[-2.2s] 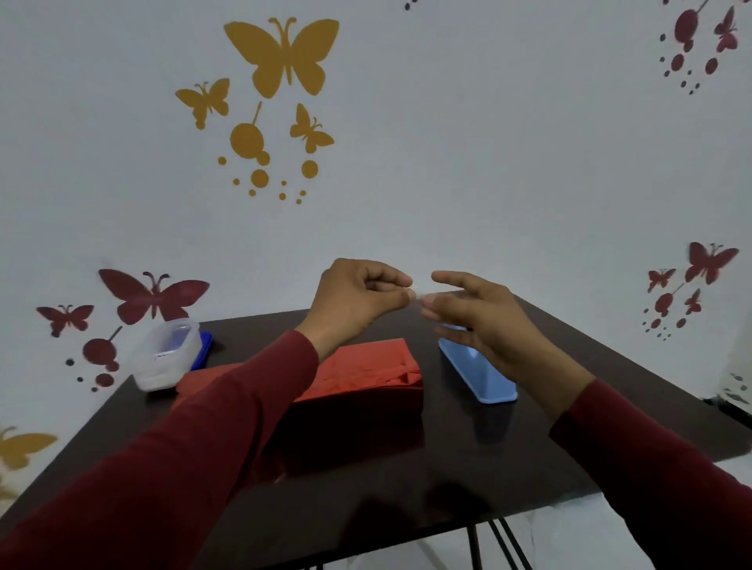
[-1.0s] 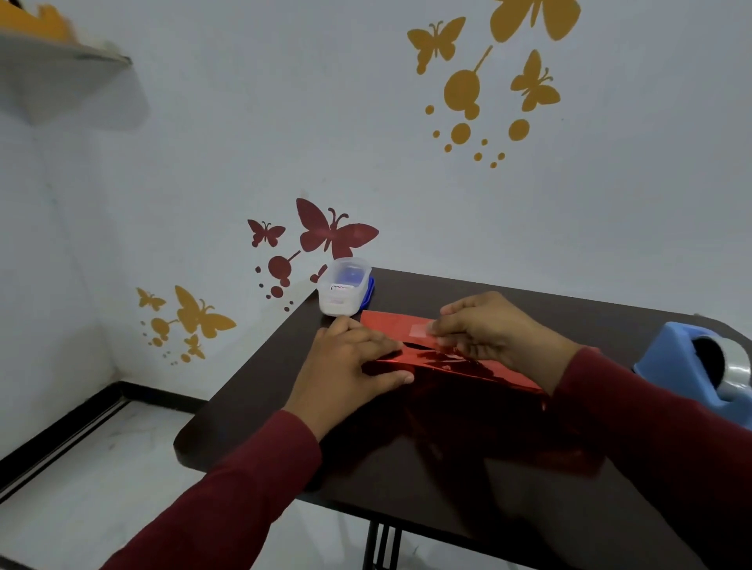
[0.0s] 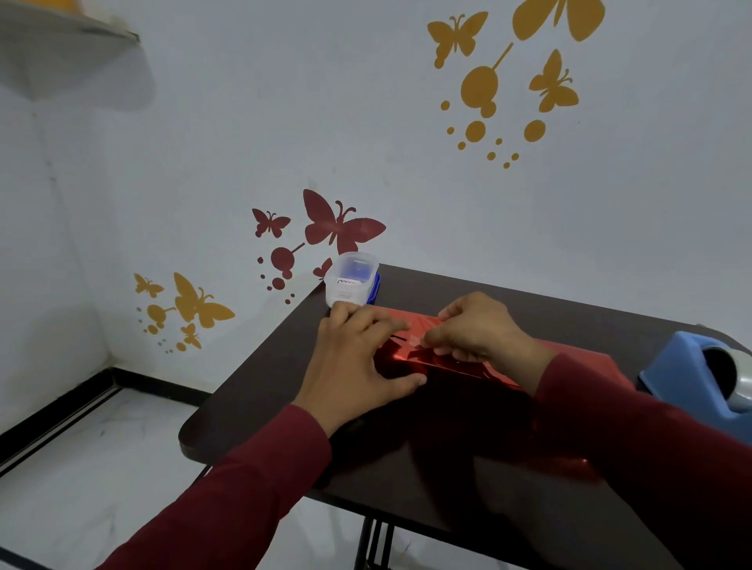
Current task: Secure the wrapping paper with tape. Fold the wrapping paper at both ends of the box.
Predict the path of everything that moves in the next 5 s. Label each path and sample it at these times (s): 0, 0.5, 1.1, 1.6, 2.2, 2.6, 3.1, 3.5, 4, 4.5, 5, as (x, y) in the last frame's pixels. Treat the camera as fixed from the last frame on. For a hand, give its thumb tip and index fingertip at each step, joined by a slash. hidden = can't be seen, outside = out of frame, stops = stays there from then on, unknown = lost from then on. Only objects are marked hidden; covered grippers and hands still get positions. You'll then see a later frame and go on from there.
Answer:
box wrapped in red foil paper: (476, 374) (473, 376) (481, 375) (475, 358) (517, 320) (545, 298) stops
piece of clear tape: (414, 338) (425, 346) (430, 344) hidden hidden hidden hidden hidden hidden hidden hidden
left hand: (425, 376)/(408, 325) (426, 382)/(415, 340) (424, 382)/(414, 339) (443, 298)/(426, 332) (442, 260)/(466, 294) (481, 206)/(497, 262) (475, 224)/(486, 258) (592, 278)/(600, 263) outside outside outside
right hand: (422, 345)/(437, 325) (426, 352)/(458, 307) (445, 338)/(447, 337) (520, 385)/(484, 360) (618, 304)/(568, 309) (630, 242)/(579, 268) (623, 267)/(583, 288) (661, 288)/(637, 295) outside outside outside

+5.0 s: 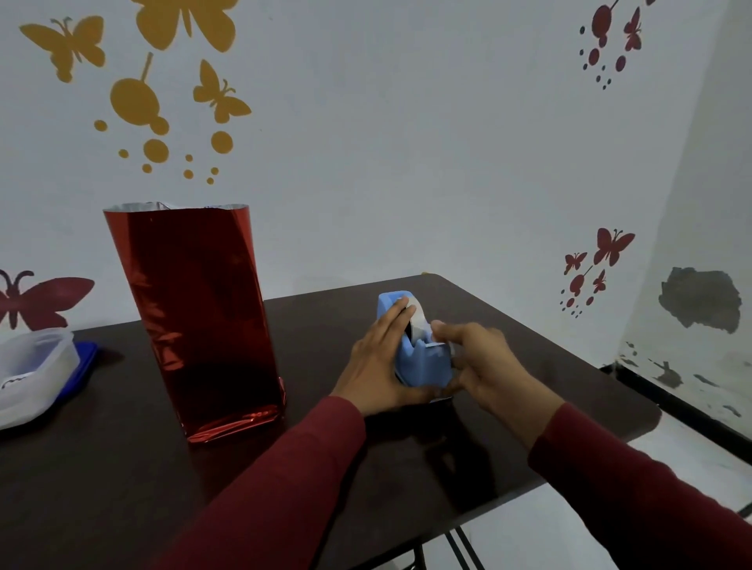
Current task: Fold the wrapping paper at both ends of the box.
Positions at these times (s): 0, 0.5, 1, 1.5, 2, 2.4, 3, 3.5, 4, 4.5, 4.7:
piece of clear tape: hidden (438, 345) (442, 346) (404, 328) (267, 278) (195, 225) (207, 185) (194, 226) (208, 255) stops
left hand: (442, 391)/(408, 302) (437, 392)/(412, 304) (430, 346)/(426, 308) (402, 324)/(410, 308) (252, 248)/(250, 234) (52, 197)/(62, 194) (163, 252)/(174, 256) (198, 270)/(197, 254) stops
right hand: (430, 333)/(427, 336) (435, 355)/(426, 347) (465, 325)/(442, 350) (432, 300)/(399, 327) (274, 274)/(272, 239) (208, 218)/(212, 190) (212, 180)/(227, 170) (201, 229)/(210, 211) (214, 253)/(229, 232) (215, 266)/(234, 251) (218, 271)/(234, 246)

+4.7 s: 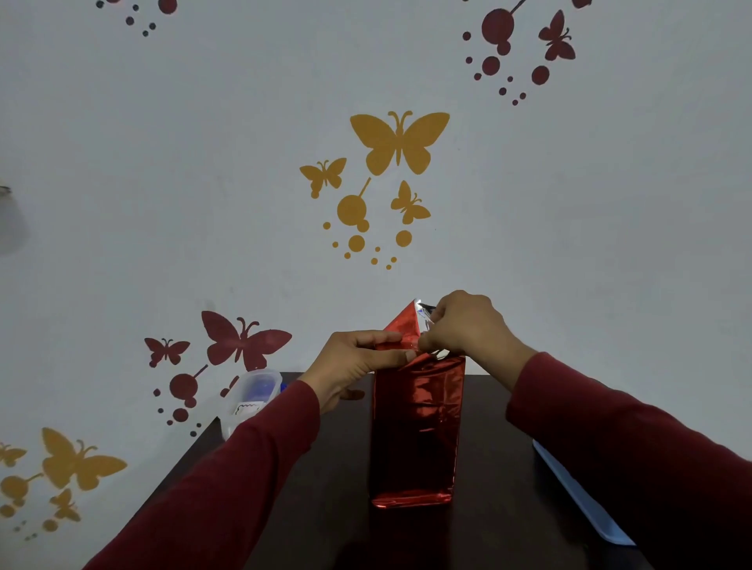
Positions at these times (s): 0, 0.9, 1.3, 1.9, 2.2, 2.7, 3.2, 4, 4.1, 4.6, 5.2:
piece of clear tape: hidden hidden hidden hidden hidden hidden hidden (636, 500) (641, 499) (674, 487) (573, 411)
left hand: (416, 355)/(409, 335) (416, 358)/(408, 336) (416, 359)/(409, 337) (488, 357)/(498, 349) (609, 482)/(597, 425) (641, 499)/(590, 409) (644, 507)/(594, 415) (625, 514)/(608, 426) (623, 498)/(607, 429) (662, 488)/(672, 470) (558, 401)/(565, 391)
right hand: (422, 354)/(433, 333) (412, 341)/(427, 322) (427, 345)/(431, 325) (529, 364)/(513, 361) (615, 430)/(614, 438) (606, 458)/(616, 476) (616, 446)/(611, 450) (633, 508)/(648, 532) (635, 496)/(639, 522) (713, 455)/(671, 491) (585, 417)/(584, 374)

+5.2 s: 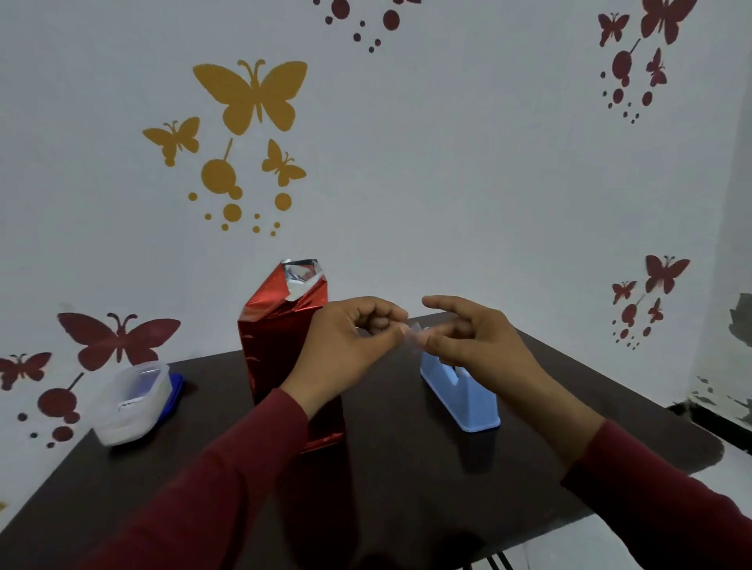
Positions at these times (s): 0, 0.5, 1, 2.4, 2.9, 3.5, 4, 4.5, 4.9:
box wrapped in red foil paper: (286, 355) (286, 355) (293, 366) (289, 364) (286, 368) (288, 367) (290, 368) (302, 362) (301, 363)
piece of clear tape: (412, 334) (292, 273) (300, 266) (310, 272) (307, 276) (303, 265) hidden hidden hidden
left hand: (401, 328)/(404, 319) (296, 295)/(291, 262) (303, 263)/(293, 275) (306, 265)/(316, 271) (307, 269)/(321, 275) (313, 235)/(312, 240) (331, 254)/(314, 227) (301, 302)/(303, 269) (281, 266)/(287, 261)
right hand: (420, 336)/(422, 301) (362, 304)/(383, 272) (318, 297)/(355, 277) (323, 298)/(340, 291) (306, 337)/(332, 270) (308, 342)/(344, 270) (312, 343)/(346, 268) (323, 338)/(348, 259) (340, 286)/(360, 262)

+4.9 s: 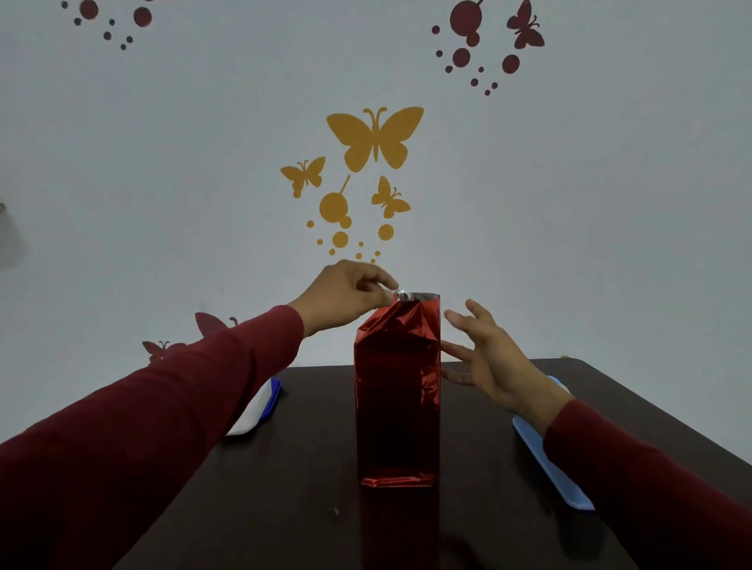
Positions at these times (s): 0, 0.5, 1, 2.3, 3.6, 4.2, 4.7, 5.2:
left hand: (391, 297)/(396, 292) (382, 295)/(391, 309) (392, 290)/(401, 288) (405, 356)/(400, 325) (403, 362)/(401, 325) stops
right hand: (443, 322)/(462, 299) (408, 328)/(424, 323) (409, 333)/(439, 322) (404, 330)/(424, 312) (396, 324)/(417, 303) (391, 336)/(425, 292) (394, 337)/(391, 339) (390, 330)/(411, 315)

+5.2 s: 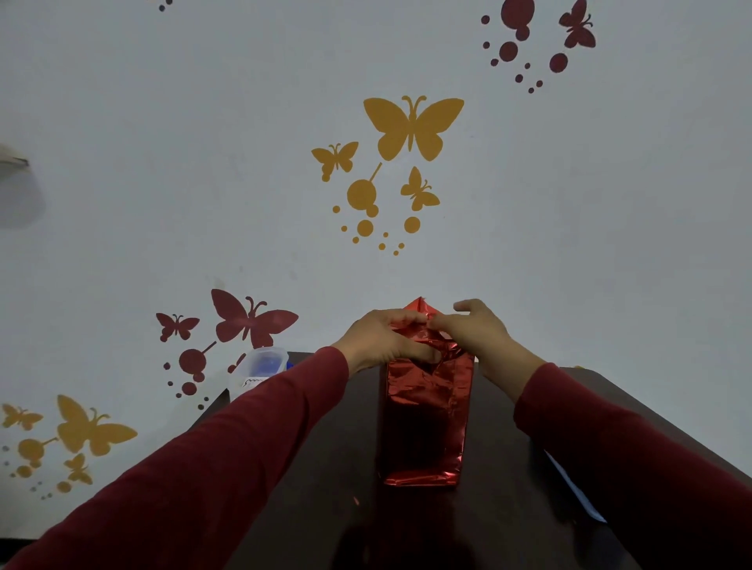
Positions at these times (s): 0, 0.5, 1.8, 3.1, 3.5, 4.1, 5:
box wrapped in red foil paper: (427, 397) (409, 404) (428, 406) (432, 398) stops
piece of clear tape: hidden hidden hidden hidden hidden (624, 446) (633, 471)
left hand: (442, 360)/(432, 318) (389, 320)/(390, 327) (429, 301)/(434, 295) (596, 432)/(586, 389) (618, 463)/(593, 387) (630, 493)/(587, 397) (621, 503)/(588, 403)
right hand: (424, 324)/(443, 311) (411, 317)/(416, 331) (449, 361)/(438, 355) (594, 392)/(581, 392) (607, 423)/(620, 443) (602, 421)/(592, 429) (622, 472)/(634, 501)

